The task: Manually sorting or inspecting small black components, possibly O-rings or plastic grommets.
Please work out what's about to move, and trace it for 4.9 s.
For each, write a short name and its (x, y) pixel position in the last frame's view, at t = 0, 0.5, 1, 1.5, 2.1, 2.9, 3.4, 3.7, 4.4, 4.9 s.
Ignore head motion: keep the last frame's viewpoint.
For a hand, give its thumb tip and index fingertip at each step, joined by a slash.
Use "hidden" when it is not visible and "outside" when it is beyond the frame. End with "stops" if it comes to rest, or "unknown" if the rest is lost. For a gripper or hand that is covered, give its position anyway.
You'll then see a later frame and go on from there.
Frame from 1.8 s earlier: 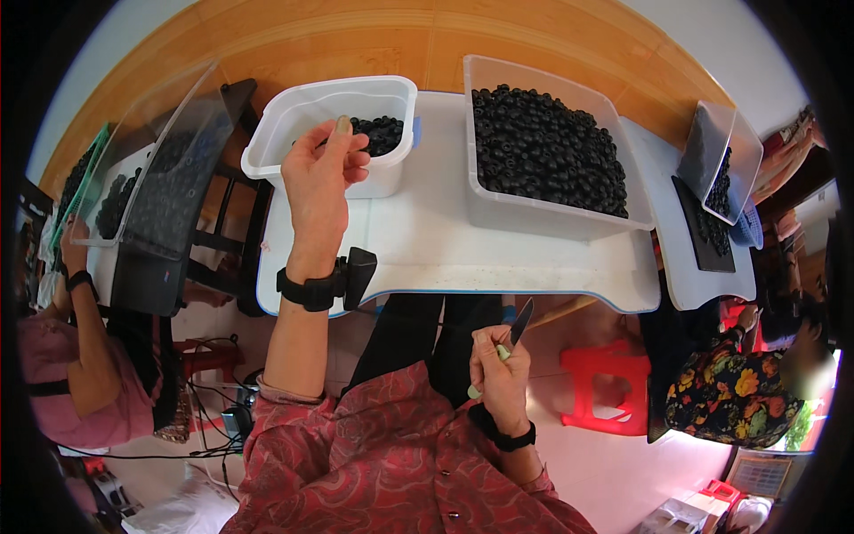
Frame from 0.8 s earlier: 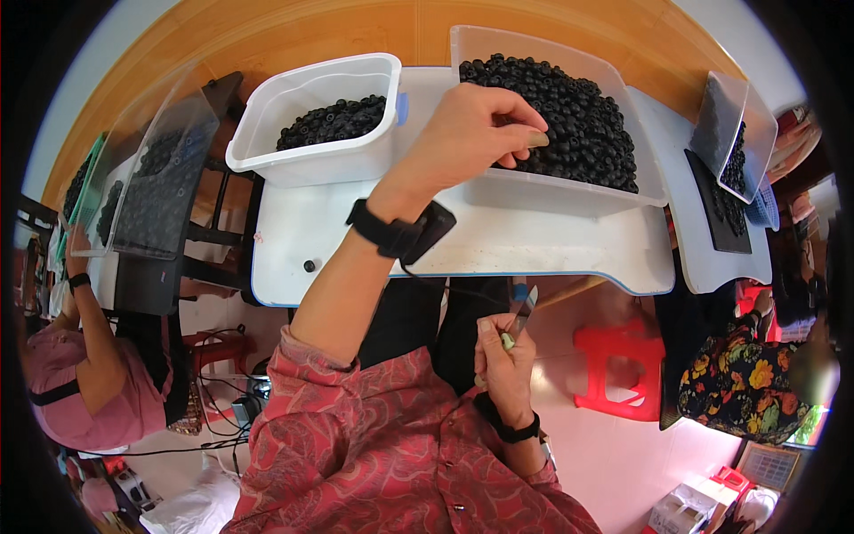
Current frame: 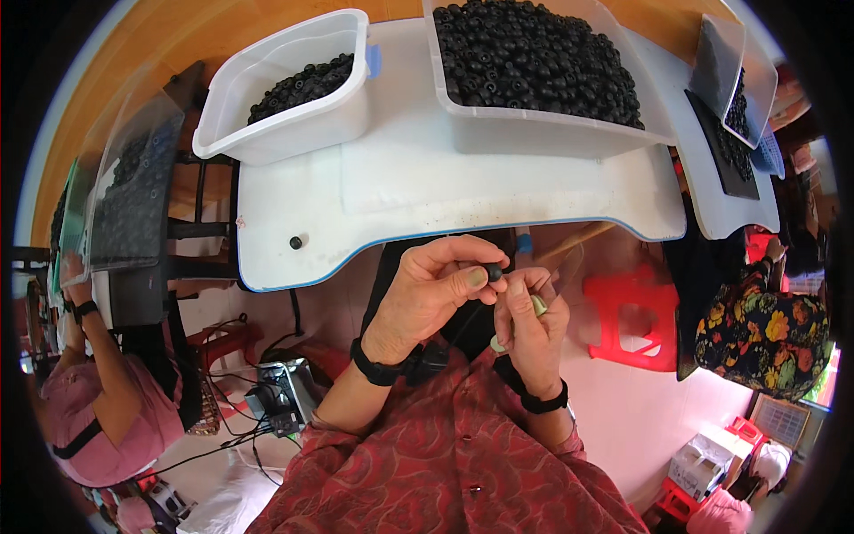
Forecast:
small knife with pale green handle: (536, 306) (548, 300) (556, 301) (508, 305) (504, 309) (502, 310) (521, 289) (498, 310) (518, 288) (537, 307)
small black grommet: (492, 272) (503, 285) (505, 287) (498, 284) (499, 288) (494, 291) (492, 301) (489, 289) (492, 308) (486, 279)
left hand: (479, 274)/(494, 253) (494, 291)/(506, 272) (494, 291)/(508, 270) (484, 286)/(496, 269) (483, 293)/(494, 276) (482, 292)/(489, 280) (483, 304)/(485, 299) (476, 291)/(477, 282) (479, 305)/(481, 300) (476, 279)/(479, 276)
right hand: (514, 281)/(506, 286) (517, 288)/(513, 290) (529, 290)/(520, 294) (501, 303)/(506, 274) (500, 305)/(501, 273) (501, 300)/(494, 275) (514, 285)/(511, 268) (491, 298)/(492, 276) (507, 281)/(512, 267) (492, 292)/(499, 277)

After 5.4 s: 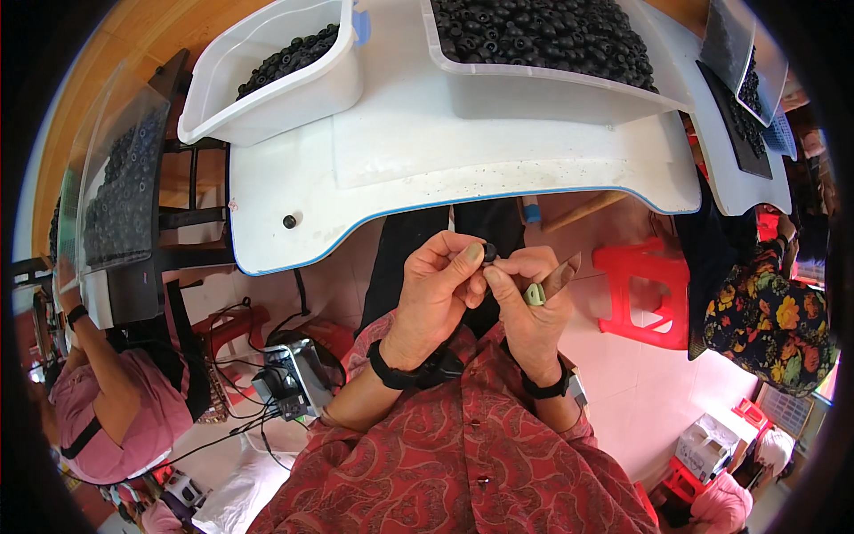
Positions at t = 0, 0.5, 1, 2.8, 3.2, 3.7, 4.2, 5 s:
small knife with pale green handle: (542, 291) (543, 290) (540, 289) (496, 288) (544, 276) (541, 275) (537, 280) (529, 282)
small black grommet: (488, 252) (488, 252) (489, 251) (479, 254) (487, 260) (487, 276) (481, 275) (485, 281)
left hand: (471, 247)/(478, 247) (472, 248)/(482, 247) (475, 249)/(482, 242) (462, 248)/(473, 240) (468, 251)/(478, 245) (465, 261)/(479, 262) (459, 258)/(475, 263) (468, 269)/(472, 271)
right hand: (493, 274)/(503, 264) (498, 270)/(506, 256) (497, 268)/(504, 256) (470, 273)/(489, 277) (492, 271)/(499, 257) (509, 262)/(499, 282) (502, 263)/(497, 283) (501, 258)/(503, 278)

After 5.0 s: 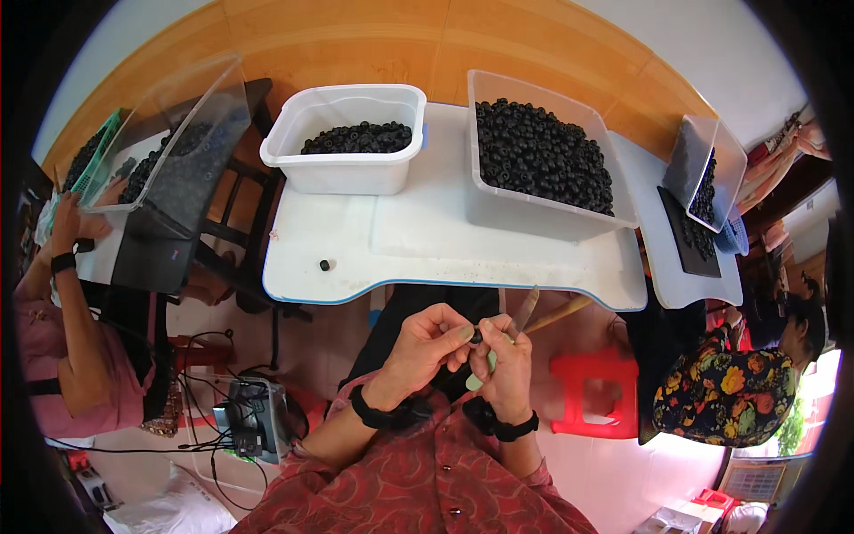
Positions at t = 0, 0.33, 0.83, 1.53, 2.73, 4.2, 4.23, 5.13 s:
small knife with pale green handle: (507, 340) (503, 335) (502, 337) (498, 335) (534, 333) (498, 349) stops
small black grommet: (475, 336) (427, 217) hidden hidden hidden hidden hidden hidden
left hand: (465, 325)/(466, 328) (419, 214)/(419, 220) (489, 149)/(491, 144) (526, 175)/(524, 167) (489, 313)/(495, 313) (481, 317)/(490, 318) stops
right hand: (489, 321)/(488, 336) (486, 317)/(479, 331) (483, 321)/(481, 334) (479, 322)/(478, 334) (512, 321)/(507, 329) (491, 344)/(493, 323) stops

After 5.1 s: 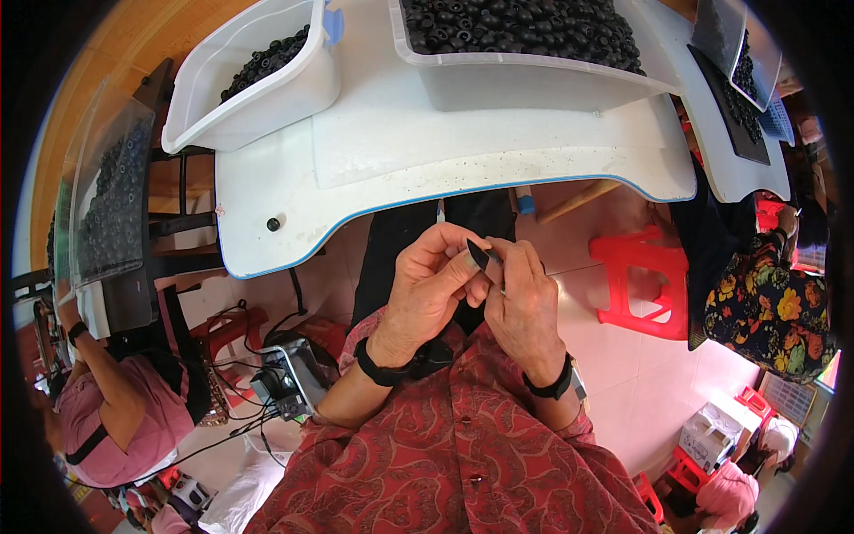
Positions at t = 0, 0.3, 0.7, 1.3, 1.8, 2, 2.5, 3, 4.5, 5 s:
small knife with pale green handle: (500, 280) (501, 281) (500, 281) (509, 264) (495, 289) (495, 289) (495, 287) (492, 294) (537, 275) (539, 267)
left hand: (468, 255)/(480, 245) (472, 257)/(480, 246) (475, 257)/(481, 248) (460, 260)/(467, 257) (462, 265)/(468, 257) (462, 267)/(469, 257) (465, 269)/(473, 257) (464, 269)/(470, 265) (460, 242)/(471, 230) (465, 254)/(477, 234)
right hand: (491, 272)/(495, 242) (492, 273)/(495, 242) (500, 266)/(494, 244) (500, 260)/(505, 242) (483, 274)/(492, 245) (485, 274)/(492, 247) (487, 275)/(493, 245) (483, 273)/(491, 248) (489, 258)/(494, 243) (500, 251)/(495, 253)

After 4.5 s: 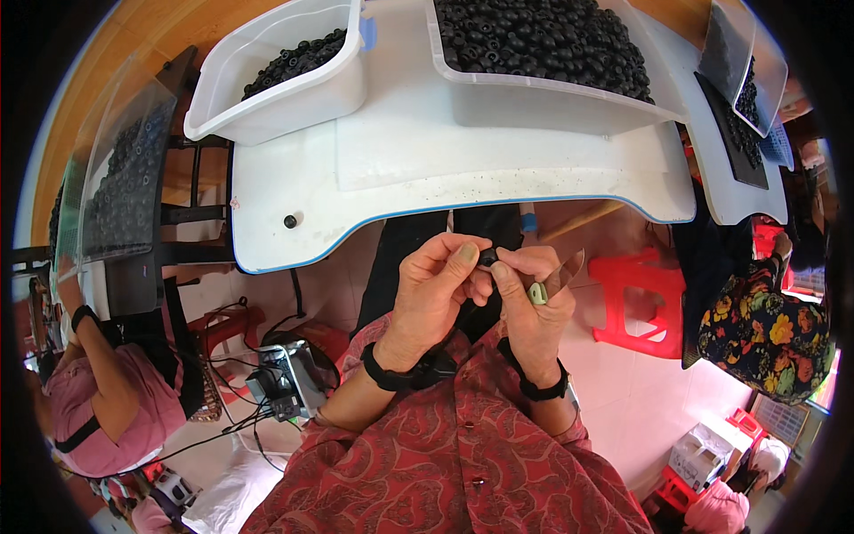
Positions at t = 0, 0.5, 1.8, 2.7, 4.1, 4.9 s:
small knife with pale green handle: (544, 288) (547, 280) (521, 285) (506, 290) (498, 291) (533, 293)
left hand: (474, 253)/(485, 242) (478, 264)/(490, 247) (479, 263)/(492, 250) (480, 266)/(489, 252) (466, 263)/(466, 254) (468, 254)/(471, 254)

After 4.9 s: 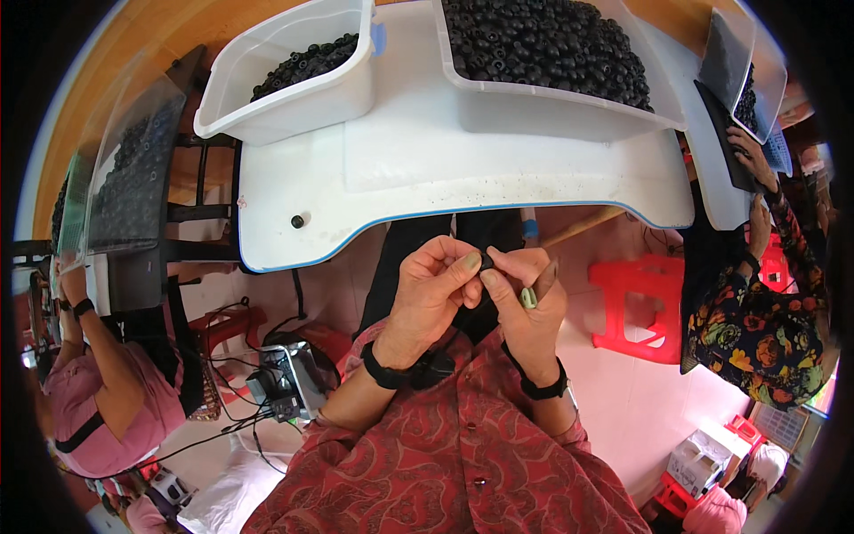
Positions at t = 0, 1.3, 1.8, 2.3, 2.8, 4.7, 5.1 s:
left hand: (472, 256)/(474, 256) (462, 256)/(463, 257) (461, 261)/(463, 259) (466, 261)/(467, 260) (465, 254)/(466, 254) (566, 82)/(554, 71) (571, 83)/(560, 71)
right hand: (490, 276)/(495, 255) (481, 272)/(492, 265) (483, 277)/(492, 267) (486, 276)/(493, 271) (483, 271)/(490, 264) (509, 271)/(514, 268) (505, 270)/(510, 267)

